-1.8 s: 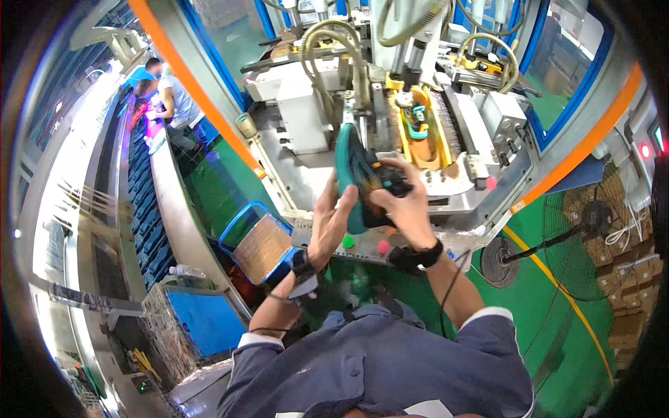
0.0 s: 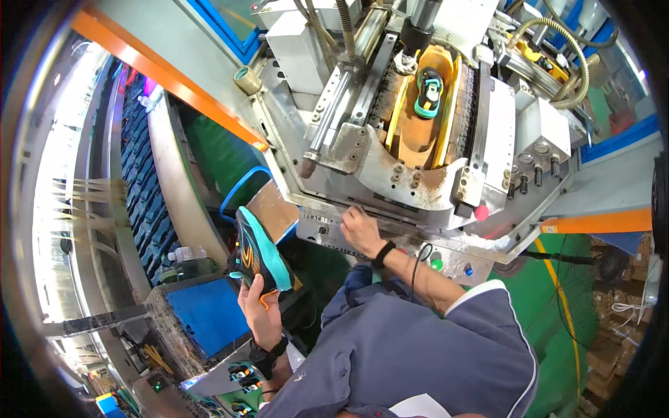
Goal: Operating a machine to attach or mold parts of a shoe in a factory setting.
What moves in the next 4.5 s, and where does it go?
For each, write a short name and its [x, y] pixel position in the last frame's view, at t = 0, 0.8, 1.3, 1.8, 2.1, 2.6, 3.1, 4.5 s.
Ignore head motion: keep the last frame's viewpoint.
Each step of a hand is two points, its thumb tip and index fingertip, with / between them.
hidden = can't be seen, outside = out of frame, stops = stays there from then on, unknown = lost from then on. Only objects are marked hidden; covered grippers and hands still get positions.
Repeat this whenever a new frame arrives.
black and teal sneaker: [259, 254] [269, 257] [269, 314] [285, 383] [273, 395] [275, 389] stops
black and teal sneaker: hidden hidden hidden hidden [297, 388] [297, 388] [292, 384] outside
left hand: [257, 278]/[257, 265] [268, 277]/[271, 270] [280, 327]/[271, 314] [288, 379]/[291, 375] [276, 392]/[280, 392] [282, 383]/[287, 391] [308, 373]/[303, 373] outside/[289, 407]
right hand: [344, 225]/[344, 220] outside outside unknown

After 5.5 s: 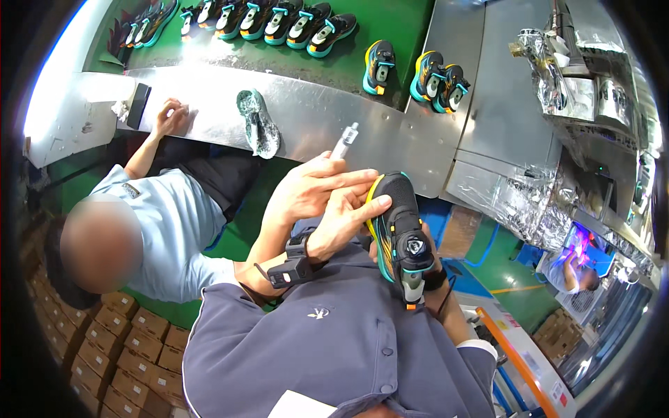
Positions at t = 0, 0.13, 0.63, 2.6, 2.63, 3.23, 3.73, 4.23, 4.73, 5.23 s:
black and teal sneaker: [400, 236] [403, 234] [400, 227] [414, 231] [413, 230] [403, 250] [414, 263] stops
left hand: [389, 202]/[392, 186] [391, 199]/[394, 180] [390, 196]/[394, 176] [363, 187]/[382, 189] [362, 188]/[381, 190] [365, 205]/[376, 213] [369, 216]/[380, 221] [368, 209]/[378, 215] [372, 216]/[378, 221] [370, 208]/[377, 218]
right hand: [433, 221]/[379, 233] [425, 214]/[369, 227] [410, 212]/[367, 226] [441, 259]/[446, 210] [441, 259]/[446, 210] [433, 266]/[430, 226] [440, 276]/[442, 234] [431, 273]/[434, 235] [434, 277]/[438, 242] [432, 273]/[435, 232]

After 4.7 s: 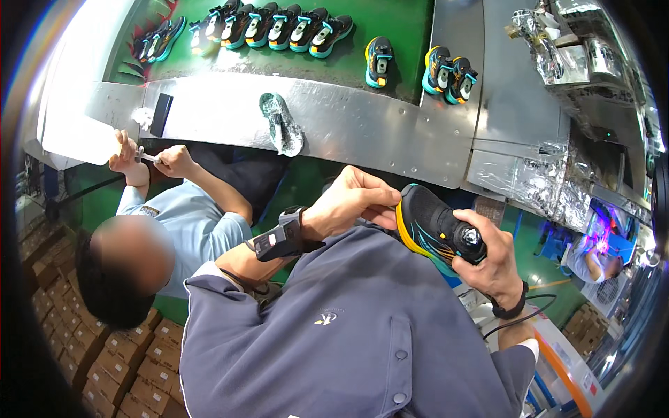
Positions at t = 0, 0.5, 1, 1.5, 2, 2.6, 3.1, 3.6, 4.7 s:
black and teal sneaker: [439, 228] [438, 227] [435, 226] [445, 227] [447, 231] [446, 234] [446, 244] [440, 241] [459, 339]
left hand: [396, 194]/[402, 200] [393, 186]/[401, 197] [399, 192]/[401, 200] [398, 188]/[405, 196] [404, 196]/[407, 204] [399, 195]/[408, 197] [400, 202]/[407, 209] [396, 194]/[401, 203] [480, 297]/[478, 303]
right hand: [462, 252]/[461, 212] [459, 248]/[458, 205] [456, 245]/[454, 206] [466, 245]/[463, 204] [468, 256]/[468, 213] [465, 254]/[465, 211] [470, 264]/[467, 222] [460, 259]/[460, 217] [447, 348]/[462, 343]

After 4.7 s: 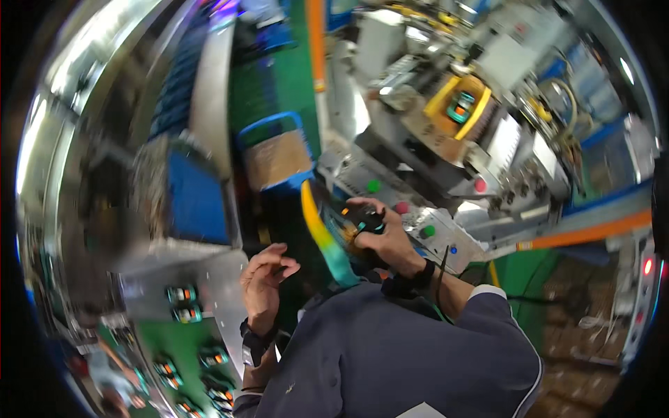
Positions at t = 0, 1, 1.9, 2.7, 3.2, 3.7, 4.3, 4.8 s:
black and teal sneaker: [461, 107] [468, 101] [310, 152] [223, 320] [178, 343] [156, 349] stops
black and teal sneaker: [340, 228] [522, 158] [464, 92] hidden hidden hidden hidden hidden
left hand: [265, 266]/[274, 259] [462, 111]/[452, 102] [301, 191]/[295, 189] [233, 317]/[235, 317] [183, 339]/[185, 341] [166, 339]/[168, 346] [151, 290]/[144, 266] [226, 136]/[234, 112]
right hand: [357, 241]/[351, 206] [530, 154]/[536, 153] [447, 103]/[449, 97] [268, 93]/[265, 88] unknown

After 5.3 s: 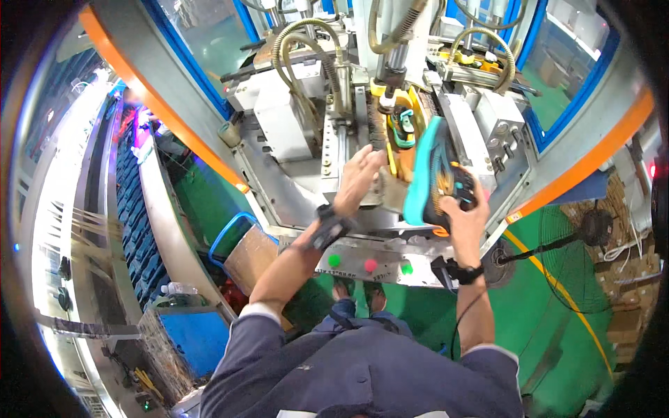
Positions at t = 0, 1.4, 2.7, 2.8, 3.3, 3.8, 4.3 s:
black and teal sneaker: [403, 125] [256, 290] outside outside [274, 415] outside outside
black and teal sneaker: [439, 178] [346, 128] hidden hidden hidden hidden hidden
black and teal sneaker: hidden hidden [92, 391] [92, 391] [87, 372] hidden [195, 358]
left hand: [379, 154]/[372, 150] [281, 315]/[261, 308] outside outside [273, 407]/outside outside/[222, 405] [195, 355]/[213, 328]
right hand: [443, 199]/[459, 170] [330, 204]/[329, 201] [100, 356]/[96, 357] [89, 359]/[84, 357] [83, 364]/[77, 344] unknown

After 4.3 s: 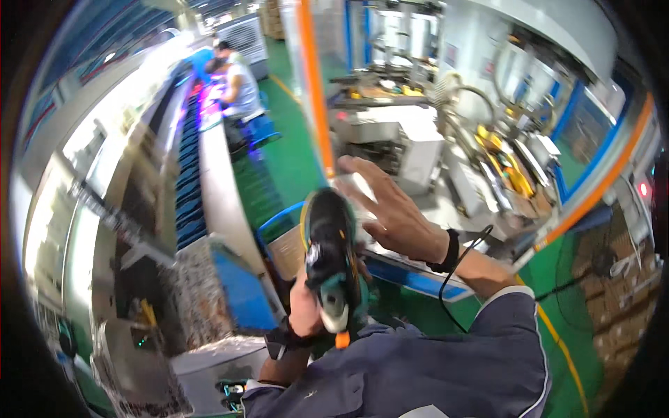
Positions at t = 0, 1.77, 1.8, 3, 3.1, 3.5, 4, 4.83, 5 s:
black and teal sneaker: hidden [387, 174] [385, 180] [288, 415] outside outside outside hidden hidden
black and teal sneaker: [332, 261] [473, 164] [468, 163] hidden hidden hidden hidden hidden [502, 159]
black and teal sneaker: [66, 279] [66, 279] [66, 279] [66, 279] [66, 279] [66, 279] [67, 310] [315, 237] [364, 203]
left hand: [325, 263]/[347, 244] [387, 212]/[368, 197] [387, 216]/[366, 202] [293, 410]/[291, 413] outside [262, 408]/outside [257, 411]/outside [293, 252]/[319, 233] [368, 208]/[368, 191]
right hand: [355, 220]/[339, 183] [460, 154]/[471, 147] [463, 153]/[474, 145] [200, 145]/[192, 132] [112, 191]/[102, 183] unknown

